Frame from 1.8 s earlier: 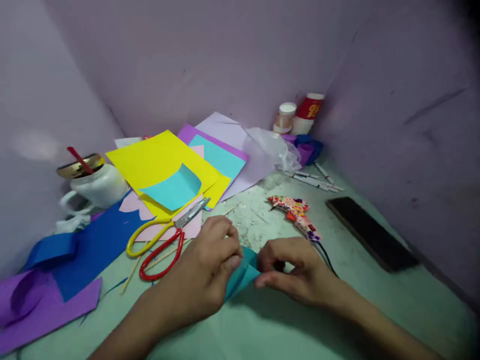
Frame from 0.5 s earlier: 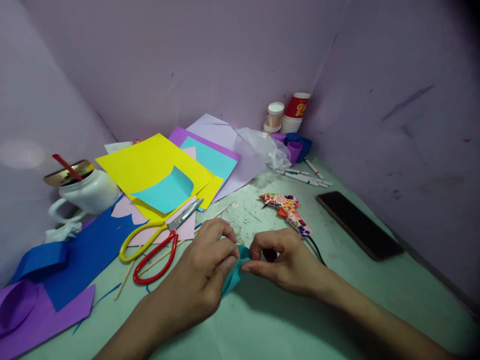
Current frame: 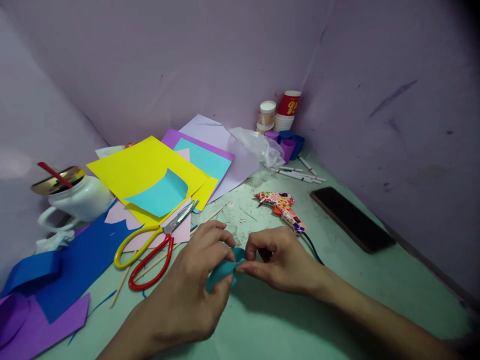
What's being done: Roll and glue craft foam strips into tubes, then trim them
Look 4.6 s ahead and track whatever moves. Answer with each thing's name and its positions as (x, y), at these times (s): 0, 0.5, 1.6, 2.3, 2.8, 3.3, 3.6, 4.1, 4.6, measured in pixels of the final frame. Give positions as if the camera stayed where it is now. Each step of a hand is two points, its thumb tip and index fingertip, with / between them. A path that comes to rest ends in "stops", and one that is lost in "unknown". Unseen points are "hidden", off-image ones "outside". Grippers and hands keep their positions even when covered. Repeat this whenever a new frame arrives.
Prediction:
teal foam tube: (227, 268) (227, 269) (232, 248) (234, 264) (235, 262) (238, 281) (234, 272) (230, 252) (234, 246)
left hand: (225, 272)/(239, 269) (222, 271)/(239, 265) (238, 266)/(240, 245) (254, 301)/(252, 266) (242, 279)/(245, 258) (230, 287)/(252, 260) (234, 275)/(244, 250) (244, 287)/(239, 268) (253, 264)/(239, 235)
right hand: (236, 273)/(252, 268) (238, 268)/(239, 259) (248, 253)/(255, 250) (250, 278)/(254, 275) (259, 277)/(259, 281) (267, 293)/(263, 299) (261, 288)/(256, 282) (260, 261)/(245, 255) (238, 275)/(241, 216)

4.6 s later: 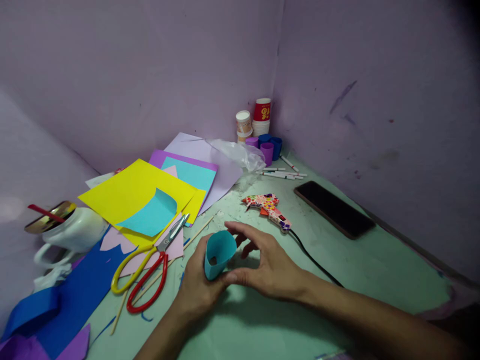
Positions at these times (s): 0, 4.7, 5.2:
teal foam tube: (220, 254) hidden (187, 231)
black smartphone: (334, 209) (326, 206) (326, 197)
right hand: (223, 282)/(223, 225) (341, 225)/(351, 212) (343, 219)/(361, 205)

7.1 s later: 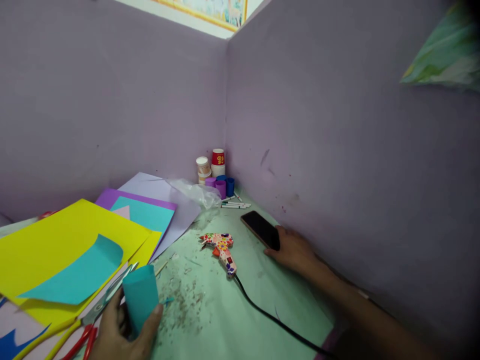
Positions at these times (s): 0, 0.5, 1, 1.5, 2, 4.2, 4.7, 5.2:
teal foam tube: (141, 297) (156, 303) (174, 309) (195, 317) (198, 316) (174, 305) (179, 306) (170, 314)
black smartphone: (262, 230) (235, 215) (228, 218) stops
bunch of translucent glue sticks: hidden hidden hidden hidden hidden hidden (300, 230) (262, 216)
right hand: (268, 250)/(275, 232) (243, 230)/(249, 206) (237, 216)/(240, 205) outside/(178, 292) outside/(177, 295) unknown

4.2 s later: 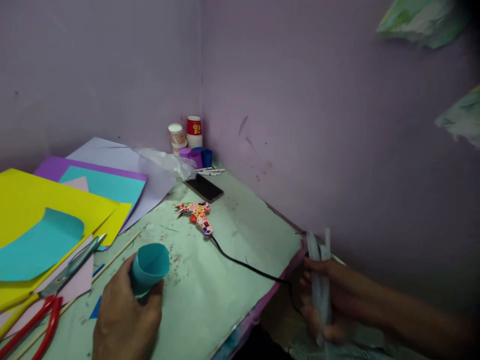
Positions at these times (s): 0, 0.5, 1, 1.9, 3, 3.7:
teal foam tube: (150, 268) (154, 268) (144, 274) (150, 233) stops
floral hot glue gun: (197, 214) (197, 214) (197, 214) (198, 212) hidden (171, 220)
bunch of translucent glue sticks: hidden (271, 194) (239, 186) hidden hidden (237, 190)
long translucent glue stick: hidden hidden hidden (222, 180) (222, 201) (215, 212)
left hand: (154, 270)/(140, 255) (154, 273)/(140, 254) (145, 275)/(130, 258) (204, 216)/(193, 230) unknown

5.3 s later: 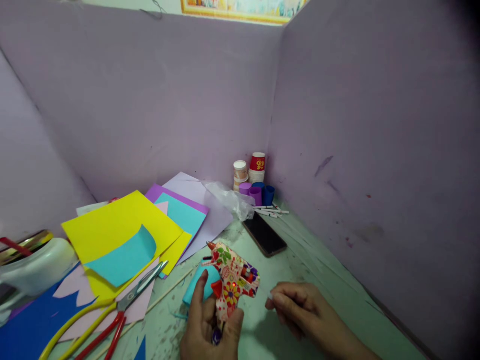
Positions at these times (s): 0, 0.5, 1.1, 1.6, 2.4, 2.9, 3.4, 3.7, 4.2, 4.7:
teal foam tube: (199, 286) (199, 286) (199, 286) (199, 286) (199, 286) (199, 286) (199, 286) (199, 286) (210, 274) (210, 307)
floral hot glue gun: hidden (239, 282) (243, 283) (242, 284) (253, 294) (248, 299) (238, 291) (249, 280) (260, 250) (236, 275)
long translucent glue stick: (269, 294) (274, 299) (282, 306) (277, 303) (317, 353) outside outside (312, 325) (346, 292) (310, 293)
right hand: (268, 293)/(273, 316) (271, 296)/(279, 296) (277, 299)/(280, 306) (273, 303)/(284, 312) (281, 303)/(278, 327) (286, 299)/(284, 318) (249, 343)/(231, 318) (237, 319)/(231, 314) (249, 270)/(248, 275) (217, 314)/(224, 296)

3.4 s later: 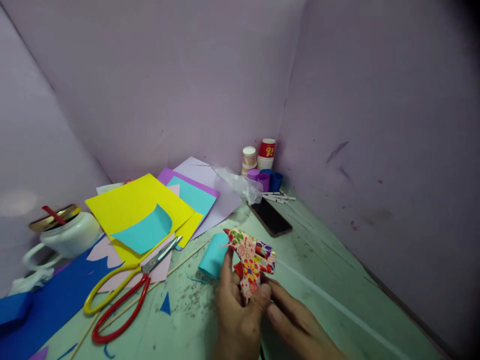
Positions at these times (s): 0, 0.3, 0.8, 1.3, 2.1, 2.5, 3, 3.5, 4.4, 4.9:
teal foam tube: (214, 256) (214, 256) (221, 247) (223, 272) (197, 268) (194, 268) (197, 269) (198, 269) (198, 270) (201, 275)
floral hot glue gun: (250, 258) (261, 249) (269, 226) (247, 247) (261, 250) (234, 281) (229, 290) (228, 290) (236, 280) (261, 236)
long translucent glue stick: (341, 311) (317, 283) (349, 261) (315, 262) (356, 263) (333, 273) (333, 280) (333, 272) (333, 267) (325, 239)
left hand: (262, 277)/(228, 246) (272, 304)/(239, 248) (229, 255)/(206, 234) (212, 291)/(215, 255) (201, 259)/(199, 256) (199, 259)/(196, 253) (203, 259)/(200, 255) stops
right hand: (262, 294)/(244, 279) (252, 277)/(244, 275) (259, 243)/(257, 248) (231, 276)/(236, 264) (250, 282)/(244, 264) (240, 302)/(224, 285) (235, 312)/(221, 296) (237, 310)/(224, 300) (239, 299)/(227, 279) (261, 245)/(264, 256)

